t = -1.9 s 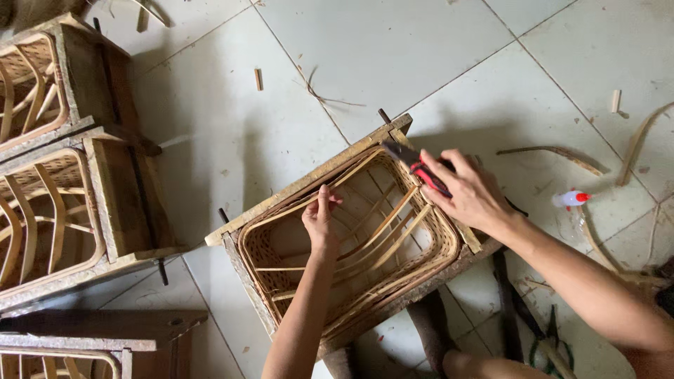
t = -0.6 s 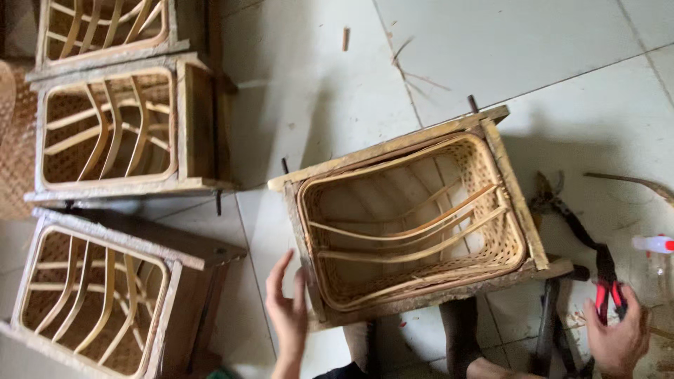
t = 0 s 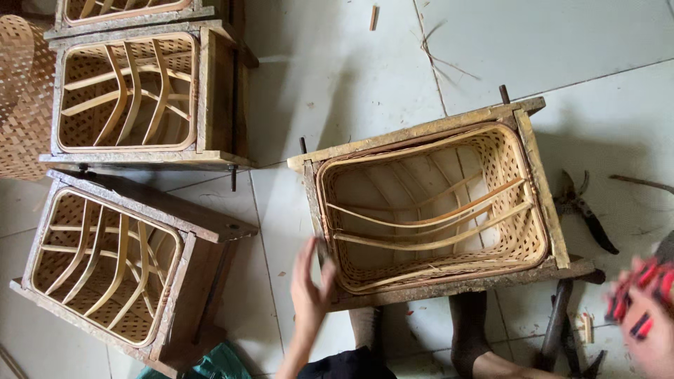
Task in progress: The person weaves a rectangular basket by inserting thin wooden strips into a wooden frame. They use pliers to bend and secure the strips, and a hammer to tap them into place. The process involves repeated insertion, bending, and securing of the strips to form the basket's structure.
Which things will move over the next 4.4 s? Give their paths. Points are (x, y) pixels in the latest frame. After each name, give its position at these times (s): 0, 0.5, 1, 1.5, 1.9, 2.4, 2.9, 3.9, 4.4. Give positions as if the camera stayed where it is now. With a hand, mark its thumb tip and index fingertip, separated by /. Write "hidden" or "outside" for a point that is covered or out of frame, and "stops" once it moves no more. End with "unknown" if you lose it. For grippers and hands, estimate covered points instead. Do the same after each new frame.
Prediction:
red-handled pliers: (640, 286) (386, 190) (367, 179) (362, 183) (356, 184) (351, 181) (370, 190) (393, 204) (487, 188)
wooden frame holding a woven basket: (432, 208) (430, 208) (433, 208) (432, 210) (434, 208) (433, 208) (429, 210) (422, 219) (409, 221)
left hand: (333, 261)/(311, 236) (319, 182)/(309, 168) (324, 188)/(307, 170) (324, 189)/(308, 171) (323, 188)/(307, 171) (321, 188)/(307, 170) (322, 179)/(324, 158) (326, 176)/(325, 165) (410, 156)/(424, 140)
right hand: (630, 278)/(623, 263) (396, 209)/(407, 202) (381, 201)/(387, 190) (372, 202)/(383, 193) (365, 202)/(379, 196) (361, 199)/(376, 193) (372, 203)/(380, 206) (394, 212)/(389, 219) (489, 190)/(468, 194)

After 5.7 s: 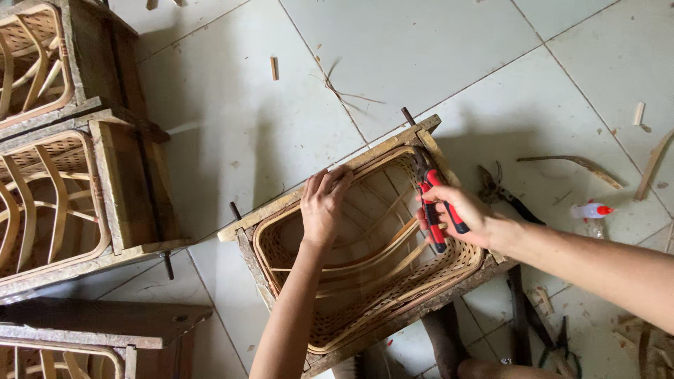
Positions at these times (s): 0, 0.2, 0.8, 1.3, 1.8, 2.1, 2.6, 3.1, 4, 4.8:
red-handled pliers: (433, 193) (431, 194) (551, 231) (538, 224) (475, 253) (341, 227) (295, 205) (287, 201) (283, 204) (291, 229)
wooden frame holding a woven basket: (363, 247) (359, 250) (367, 242) (379, 227) (355, 217) stops
left hand: (334, 188)/(348, 171) (337, 194)/(346, 175) (338, 365)/(304, 360) (297, 353)/(277, 342) (235, 236)/(219, 228) (244, 222)/(232, 208) (247, 225)/(234, 209) (247, 225)/(237, 211) (246, 225)/(238, 215) (245, 243)/(239, 235)
right hand: (427, 195)/(418, 201) (428, 195)/(418, 203) (550, 253)/(530, 221) (538, 243)/(519, 214) (479, 282)/(457, 254) (355, 251)/(349, 244) (307, 220)/(312, 211) (294, 217)/(310, 215) (289, 219)/(310, 217) (301, 242)/(315, 235)

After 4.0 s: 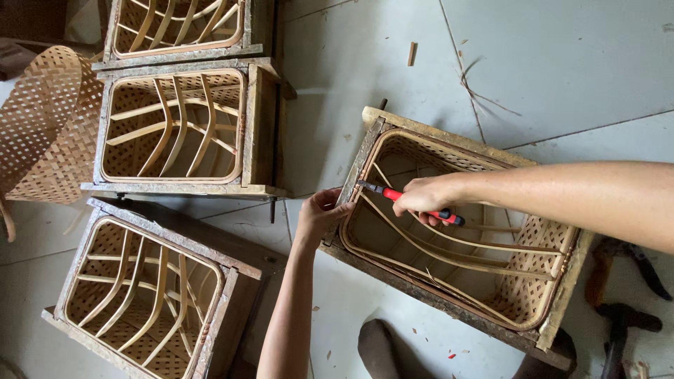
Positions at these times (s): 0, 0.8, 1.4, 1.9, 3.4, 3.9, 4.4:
red-handled pliers: (396, 196) (394, 222) (392, 220) (394, 228) (447, 240) (667, 285) (635, 342)
wooden frame holding a woven basket: (459, 230) (461, 229) (461, 228) (461, 228) (452, 234) (436, 234) (435, 235)
left hand: (350, 205)/(342, 193) (349, 222)/(347, 213) (351, 222)/(347, 213) (351, 223)/(347, 214) (367, 275)/(364, 257) (445, 335)/(456, 308) (435, 331)/(449, 293)
right hand: (398, 212)/(420, 217) (403, 239)/(417, 236) (396, 236)/(408, 230) (393, 246)/(399, 241) (449, 263)/(452, 262) (672, 309)/(614, 268) (624, 353)/(607, 324)

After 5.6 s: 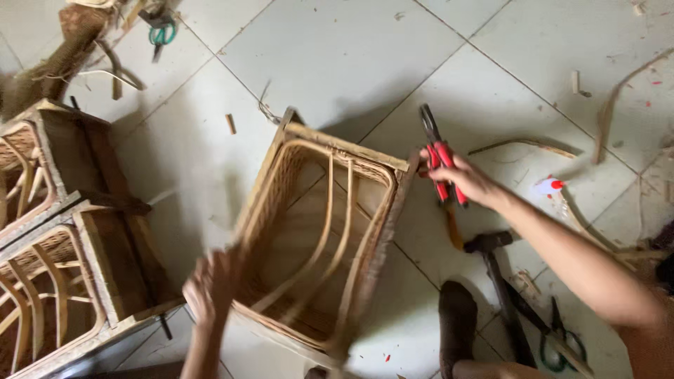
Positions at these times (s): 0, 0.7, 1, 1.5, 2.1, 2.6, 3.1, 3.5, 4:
red-handled pliers: (440, 154) (391, 206) (389, 204) (392, 207) (438, 236) (490, 249) (562, 283) stops
wooden frame holding a woven basket: (316, 244) (336, 267) (336, 268) (334, 267) (336, 268) (308, 237) (301, 229) (303, 226) (344, 258)
left hand: (237, 255)/(215, 259) (354, 175)/(359, 163) (355, 179)/(358, 171) (355, 173)/(356, 170) (285, 276)/(256, 254) (246, 210)/(235, 195) (364, 268)/(336, 237) (365, 272)/(340, 237) (390, 325)/(383, 288)
right hand: (436, 172)/(425, 153) (388, 215)/(393, 225) (387, 212)/(391, 224) (386, 216)/(396, 223) (446, 258)/(428, 238) (488, 272)/(492, 246) (487, 243)/(502, 214) (424, 199)/(406, 158) (438, 327)/(423, 288)

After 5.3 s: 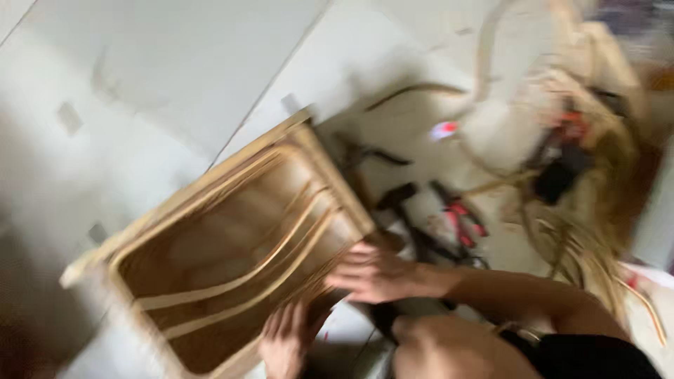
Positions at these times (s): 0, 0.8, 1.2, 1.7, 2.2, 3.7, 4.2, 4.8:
wooden frame holding a woven basket: (232, 263) (230, 259) (253, 261) (259, 252) (261, 250) (259, 247) (254, 249) (253, 249)
pale bamboo strip: (493, 186) (515, 192) (398, 170) (306, 230) (311, 221) (309, 223) (314, 215) (313, 219)
left hand: (321, 314)/(299, 298) (316, 321)/(295, 303) (323, 307)/(310, 284) (341, 304)/(317, 279) (331, 287)/(309, 273) (334, 308)/(318, 283) (227, 179)/(224, 173) (226, 180)/(223, 174)
right hand: (351, 300)/(332, 280) (457, 204)/(462, 192) (397, 173)/(384, 156) (253, 158)/(249, 164) (250, 162)/(254, 172) (257, 159)/(258, 168) (269, 164)/(267, 158) (268, 182)/(269, 184)

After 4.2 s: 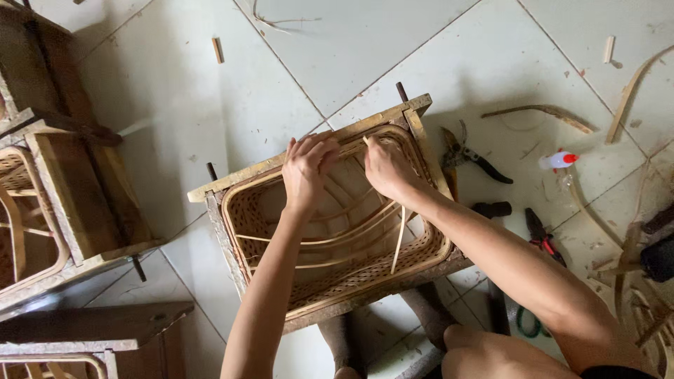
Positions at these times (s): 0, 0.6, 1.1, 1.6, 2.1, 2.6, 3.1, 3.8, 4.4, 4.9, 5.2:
wooden frame holding a woven basket: (335, 221) (336, 221) (326, 239) (337, 222) (336, 216) (338, 216) (338, 215) (340, 216) (339, 217) (333, 221) (314, 234)
pale bamboo strip: (403, 211) (401, 214) (391, 194) stops
darker curved bamboo strip: (540, 107) (540, 107) (540, 107) (529, 103) (451, 255) (461, 263) (451, 266) (367, 225) (378, 215) (363, 226) (334, 242)
left hand: (332, 150)/(333, 144) (333, 150)/(333, 144) (312, 188)/(316, 172) (351, 311)/(343, 284) (344, 290)/(345, 279) (346, 286)/(348, 275) (361, 308)/(347, 280) (362, 303)/(347, 281) (311, 161)/(306, 145) (303, 173)/(310, 156) (267, 187)/(279, 173)
right hand: (370, 148)/(368, 142) (362, 164)/(361, 166) (382, 151)/(376, 146) (495, 73)/(499, 70) (376, 280)/(383, 274) (380, 277)/(382, 269) (374, 276)/(386, 272) (329, 154)/(329, 166) (342, 173)/(343, 173) (322, 182)/(323, 186) (373, 222)/(369, 208)

